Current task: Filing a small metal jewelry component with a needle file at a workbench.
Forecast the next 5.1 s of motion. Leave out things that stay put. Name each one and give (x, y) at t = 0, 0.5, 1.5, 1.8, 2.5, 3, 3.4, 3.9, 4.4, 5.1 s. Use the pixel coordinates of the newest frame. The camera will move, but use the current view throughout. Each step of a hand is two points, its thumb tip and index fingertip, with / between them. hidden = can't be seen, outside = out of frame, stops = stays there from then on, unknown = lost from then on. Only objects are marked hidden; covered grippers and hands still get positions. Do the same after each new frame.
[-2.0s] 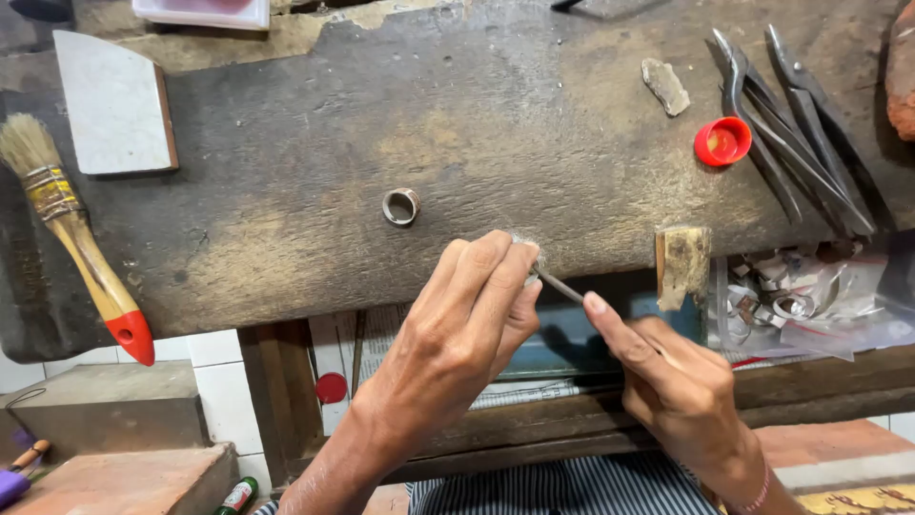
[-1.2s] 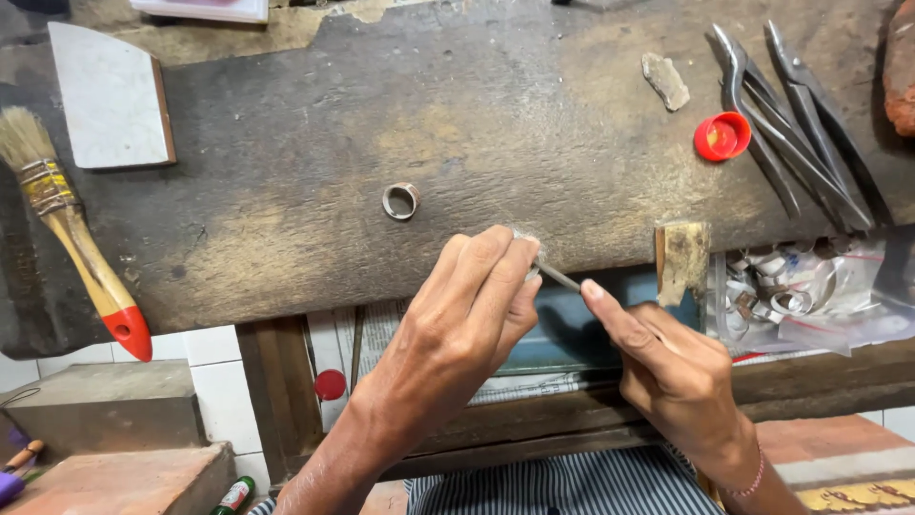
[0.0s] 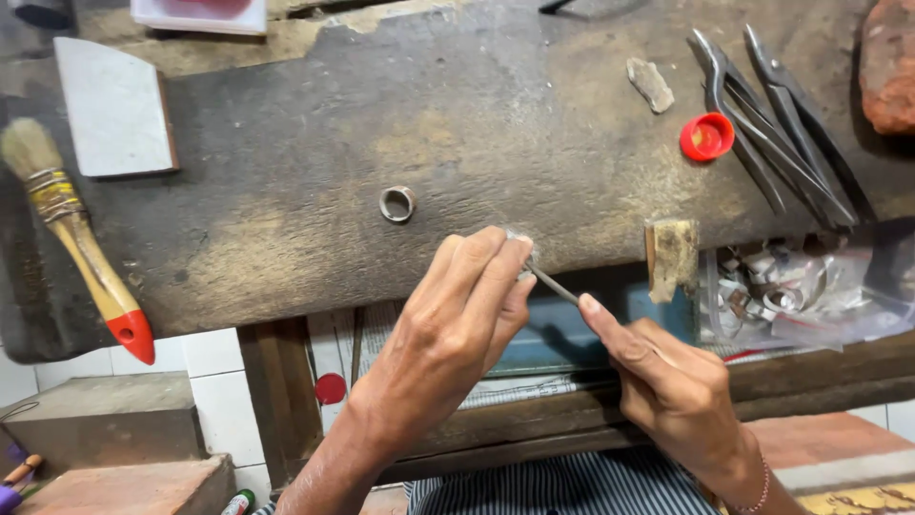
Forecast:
silver ring band: (525, 265) (526, 266) (608, 323) (592, 319) stops
needle file with red handle: (559, 289) (558, 284) (650, 281) (632, 285) (624, 284) (624, 281) (625, 281) (637, 296) (630, 300) (619, 305)
left hand: (526, 280)/(524, 244) (525, 278)/(527, 244) (613, 349)/(597, 312) (617, 344)/(596, 314) (622, 359)/(592, 323) (620, 357)/(598, 318) (620, 350)/(603, 317) (610, 347)/(601, 307) (597, 351)/(592, 305) (599, 353)/(596, 305)
right hand: (619, 347)/(594, 308) (624, 339)/(595, 299) (633, 334)/(613, 325) (617, 335)/(601, 326) (611, 332)/(600, 327) (613, 332)/(601, 324) (609, 333)/(601, 324) (607, 338)/(613, 327) stops

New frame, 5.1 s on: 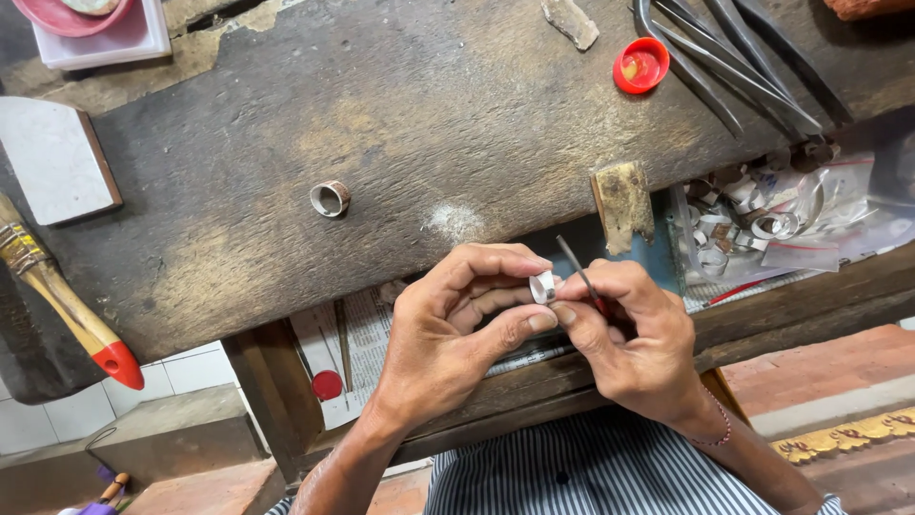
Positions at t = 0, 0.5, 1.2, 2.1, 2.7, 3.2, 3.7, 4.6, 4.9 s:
silver ring band: (543, 288) (488, 272) (491, 281) (552, 298) (551, 298) (547, 294) (474, 255) (459, 226) (470, 236)
needle file with red handle: (576, 266) (598, 240) (586, 254) (608, 262) (596, 264) (594, 266) (540, 242) (522, 220) (522, 223)
left hand: (544, 320)/(537, 272) (499, 300)/(482, 261) (504, 306)/(485, 269) (551, 326)/(534, 288) (552, 327)/(538, 282) (546, 322)/(539, 273) (462, 281)/(466, 240) (488, 256)/(436, 215) (485, 251)/(456, 227)
right hand: (565, 305)/(568, 295) (585, 295)/(580, 265) (575, 301)/(568, 265) (578, 284)/(581, 270) (576, 286)/(579, 270) (575, 290)/(576, 271) (574, 288)/(565, 241) (574, 281)/(554, 240) (580, 287)/(554, 242)

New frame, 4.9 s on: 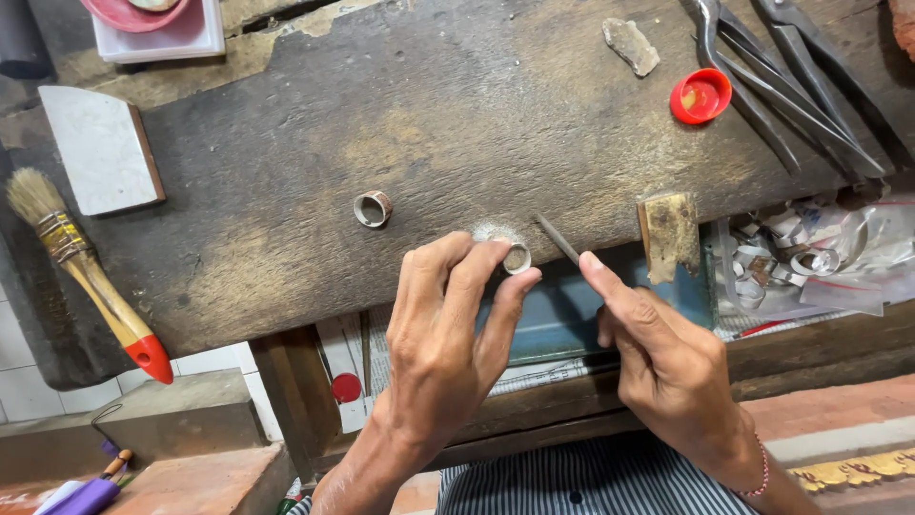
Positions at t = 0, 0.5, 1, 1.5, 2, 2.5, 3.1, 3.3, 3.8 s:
needle file with red handle: (562, 243) (531, 243) (544, 257) (546, 261) (529, 231) (524, 243) (544, 252) (536, 255) (510, 228)
right hand: (618, 313)/(595, 266) (598, 307)/(563, 268) (613, 330)/(583, 284) (613, 329)/(583, 287) (605, 299)/(569, 253) (604, 314)/(566, 268) (615, 322)/(580, 274) (593, 320)/(568, 278) (576, 303)/(548, 256)

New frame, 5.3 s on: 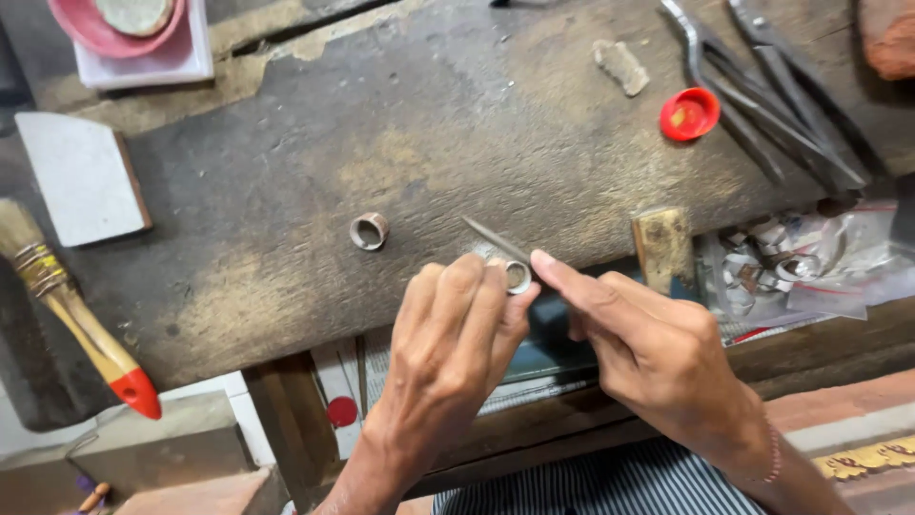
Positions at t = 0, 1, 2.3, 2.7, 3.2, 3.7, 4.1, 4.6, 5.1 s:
needle file with red handle: (502, 243) (539, 253) (522, 259) (527, 263) (513, 253) (534, 245) (504, 247) stops
left hand: (530, 290)/(505, 276) (531, 292)/(505, 266) (533, 287)/(497, 261) (527, 291)/(499, 262) (524, 289)/(499, 267) (522, 293)/(496, 269) (526, 291)/(495, 266) stops
right hand: (580, 307)/(545, 260) (602, 329)/(580, 274) (601, 332)/(564, 283) (599, 332)/(561, 287) (588, 324)/(550, 277) (625, 307)/(575, 270) (585, 306)/(544, 264) (578, 305)/(538, 263) (578, 311)/(537, 265)

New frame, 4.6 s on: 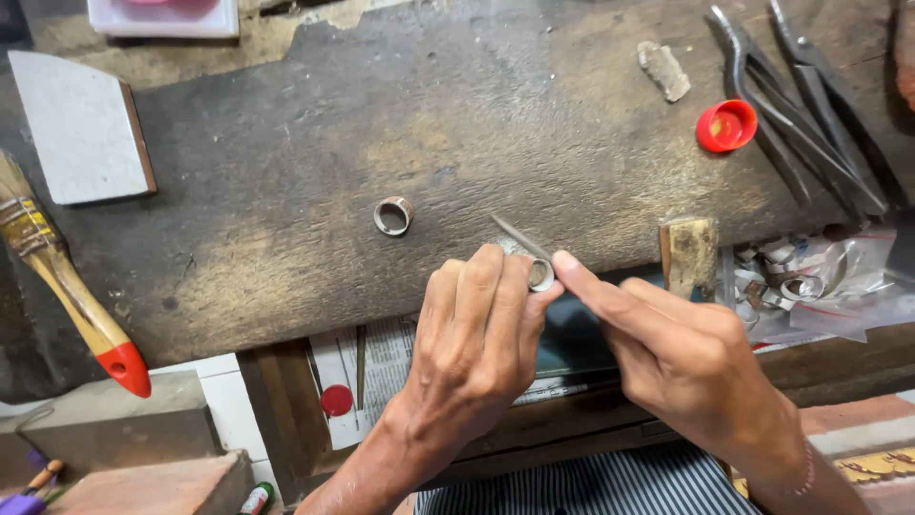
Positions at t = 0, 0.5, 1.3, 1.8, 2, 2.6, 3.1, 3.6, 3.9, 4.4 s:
needle file with red handle: (526, 242) (527, 241) (558, 264) (556, 270) (533, 249) (522, 239) (543, 230) (575, 268) (595, 276) (583, 275)
left hand: (553, 289)/(527, 263) (549, 288)/(525, 258) (552, 290)/(527, 259) (547, 293)/(529, 263) (546, 289)/(527, 265) (554, 292)/(535, 281) (547, 288)/(527, 260) (536, 289)/(534, 253) (547, 281)/(545, 247) (543, 287)/(546, 241)
right hand: (601, 308)/(567, 264) (599, 315)/(565, 265) (630, 344)/(599, 295) (619, 345)/(591, 297) (602, 323)/(568, 280) (592, 308)/(563, 258) (618, 307)/(584, 254) (632, 327)/(611, 282) (641, 337)/(629, 292) (629, 337)/(612, 292)

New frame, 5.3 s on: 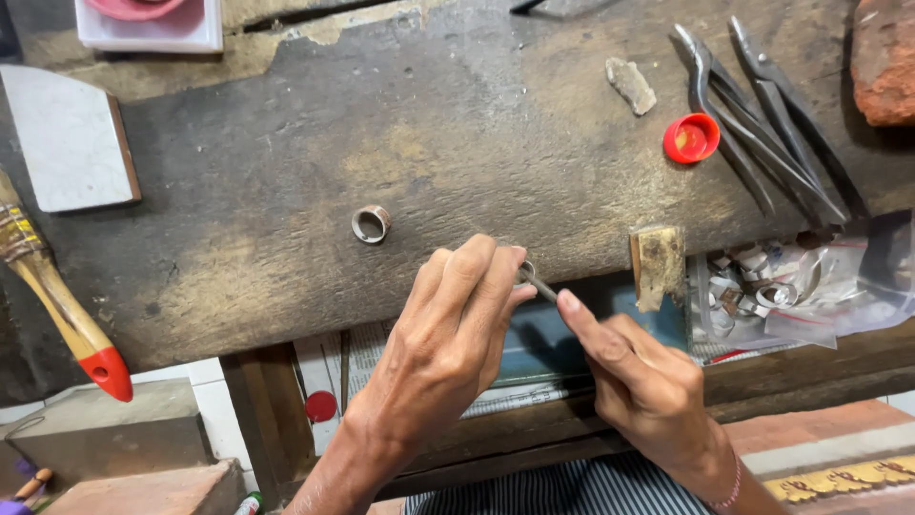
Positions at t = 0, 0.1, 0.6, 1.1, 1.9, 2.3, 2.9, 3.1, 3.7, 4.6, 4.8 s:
silver ring band: (525, 273) (523, 273) (525, 274) (526, 274) (525, 274) (525, 273) (525, 274) (524, 274) (525, 273) (584, 343) (580, 342)
needle file with red handle: (542, 288) (544, 291) (546, 290) (547, 286) (546, 280) (549, 285) (543, 279) (545, 285) (546, 281) (637, 291) (630, 289)
left hand: (525, 286)/(518, 254) (524, 288)/(518, 254) (526, 286)/(520, 257) (529, 288)/(523, 259) (525, 285)/(522, 256) (524, 289)/(522, 257) (528, 288)/(522, 257) (525, 290)/(519, 258) (529, 287)/(521, 256) (596, 377)/(574, 330) (606, 376)/(565, 340)
right hand: (592, 344)/(572, 304) (596, 347)/(574, 309) (601, 349)/(578, 309) (602, 338)/(576, 302) (598, 336)/(575, 298) (592, 348)/(581, 300) (594, 337)/(573, 297) (601, 336)/(574, 298) (599, 335)/(575, 299) (604, 339)/(594, 334) (608, 339)/(589, 330)

